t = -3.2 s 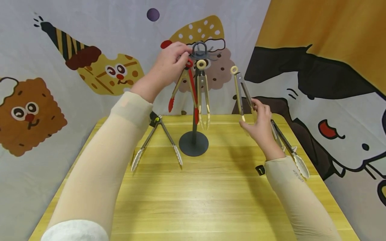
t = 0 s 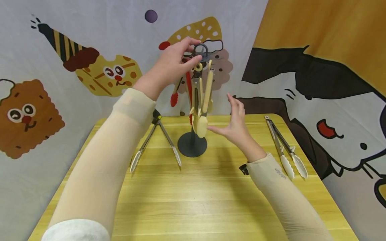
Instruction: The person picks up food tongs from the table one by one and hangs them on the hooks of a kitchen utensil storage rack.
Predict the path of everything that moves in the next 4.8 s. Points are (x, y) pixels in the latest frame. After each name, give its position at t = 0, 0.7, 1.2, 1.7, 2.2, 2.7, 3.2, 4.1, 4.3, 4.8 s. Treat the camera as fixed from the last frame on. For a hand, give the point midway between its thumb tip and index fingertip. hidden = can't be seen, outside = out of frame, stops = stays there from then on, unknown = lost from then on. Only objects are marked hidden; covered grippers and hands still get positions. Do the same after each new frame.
white-tipped steel tongs: (283, 146) (283, 146) (283, 146) (283, 146) (283, 146) (283, 146) (273, 145) (267, 142) (265, 138) (263, 132)
left hand: (202, 49) (196, 48) stops
right hand: (219, 111) (229, 112) (236, 114) (251, 117) (275, 135) (286, 147) (287, 153) (282, 146) (280, 142) (278, 136)

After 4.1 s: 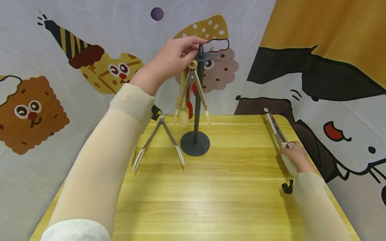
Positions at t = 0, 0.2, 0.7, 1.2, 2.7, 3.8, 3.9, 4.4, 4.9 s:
white-tipped steel tongs: (281, 139) (280, 134) (278, 126) (279, 113) (244, 99) (231, 102) (231, 102) (223, 102) (201, 105)
right hand: (288, 148) (286, 144) (284, 138) (278, 129) (252, 120) (242, 123) (240, 123) (229, 125) (221, 127)

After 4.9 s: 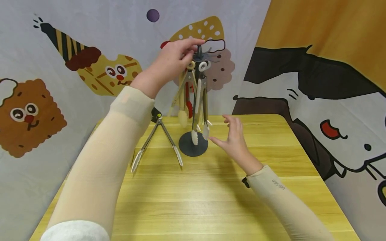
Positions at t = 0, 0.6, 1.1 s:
right hand: (218, 127) (228, 113) (232, 94)

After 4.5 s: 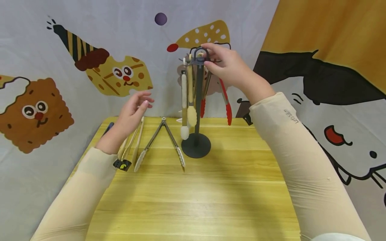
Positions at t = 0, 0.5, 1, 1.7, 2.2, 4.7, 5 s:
left hand: (150, 97) (151, 109) (142, 125) (130, 137) (110, 138) unknown

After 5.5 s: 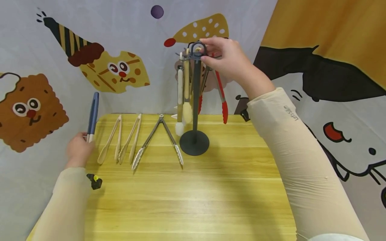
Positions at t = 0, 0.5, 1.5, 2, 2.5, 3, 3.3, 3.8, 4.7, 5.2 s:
blue tongs with pale tips: (92, 125) (101, 119) (121, 103) (135, 98) (140, 95) (147, 93) (148, 93) (162, 89) (169, 93) (169, 93)
left hand: (88, 139) (99, 131) (123, 120) (136, 118) (142, 117) (149, 116) (152, 116) (162, 115) (164, 120) (165, 121)

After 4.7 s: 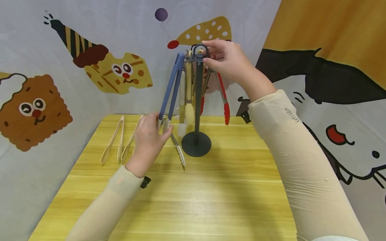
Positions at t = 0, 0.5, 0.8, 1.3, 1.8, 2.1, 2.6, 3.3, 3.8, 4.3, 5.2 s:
blue tongs with pale tips: (171, 94) (172, 94) (175, 96) (179, 97) (185, 97) stops
left hand: (166, 121) (167, 122) (169, 121) (178, 123) (185, 122) (186, 120) (178, 121) (152, 126) (129, 126) (121, 130) (118, 138)

